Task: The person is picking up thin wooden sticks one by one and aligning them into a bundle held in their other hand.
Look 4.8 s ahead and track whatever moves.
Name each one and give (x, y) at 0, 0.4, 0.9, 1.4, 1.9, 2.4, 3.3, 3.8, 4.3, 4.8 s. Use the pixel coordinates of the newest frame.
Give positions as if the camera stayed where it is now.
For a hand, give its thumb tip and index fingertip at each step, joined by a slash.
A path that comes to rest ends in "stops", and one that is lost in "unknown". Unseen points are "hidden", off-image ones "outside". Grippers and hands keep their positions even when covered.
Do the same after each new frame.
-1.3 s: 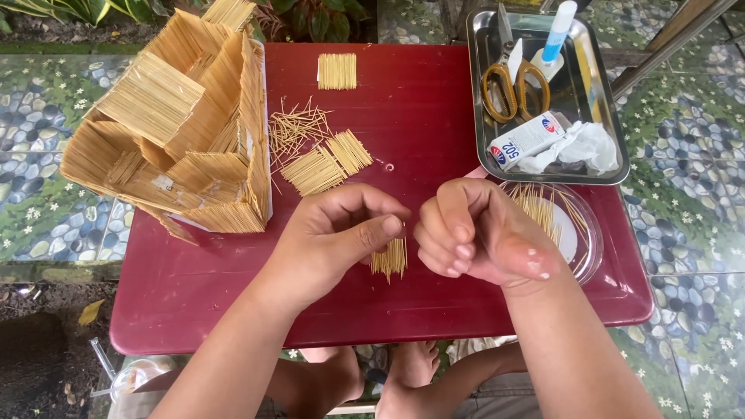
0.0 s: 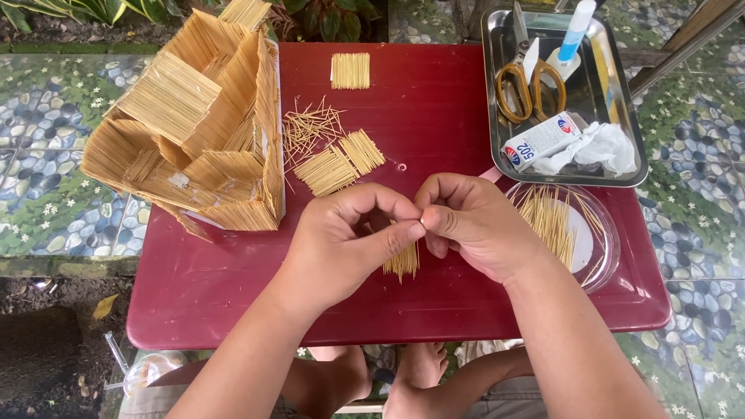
left hand: (422, 228)/(416, 225) (421, 235)/(411, 234) (418, 234)/(407, 237) (406, 224)/(405, 220) (395, 215)/(390, 223) (397, 222)/(389, 222) (412, 224)/(405, 227) (411, 216)/(410, 208) (411, 230)/(409, 223) (414, 242)/(409, 236)
right hand: (425, 214)/(424, 220) (421, 225)/(418, 222) (421, 223)/(416, 221) (411, 212)/(417, 217) (405, 212)/(418, 217) (401, 214)/(413, 219) (413, 210)/(418, 209) (416, 198)/(424, 202) (412, 212)/(420, 209) (409, 229)/(415, 218)

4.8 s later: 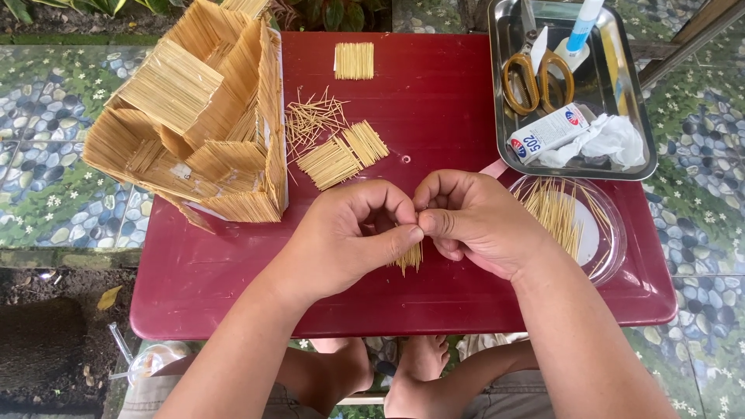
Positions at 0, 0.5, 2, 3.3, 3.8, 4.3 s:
left hand: (418, 233)/(413, 227) (415, 239)/(413, 238) (399, 216)/(403, 223) (409, 222)/(409, 221) (416, 235)/(416, 237) (418, 227)/(417, 235)
right hand: (413, 221)/(418, 210) (412, 228)/(418, 211) (409, 203)/(421, 186) (410, 211)/(415, 199) (410, 220)/(415, 203) (409, 215)/(416, 197)

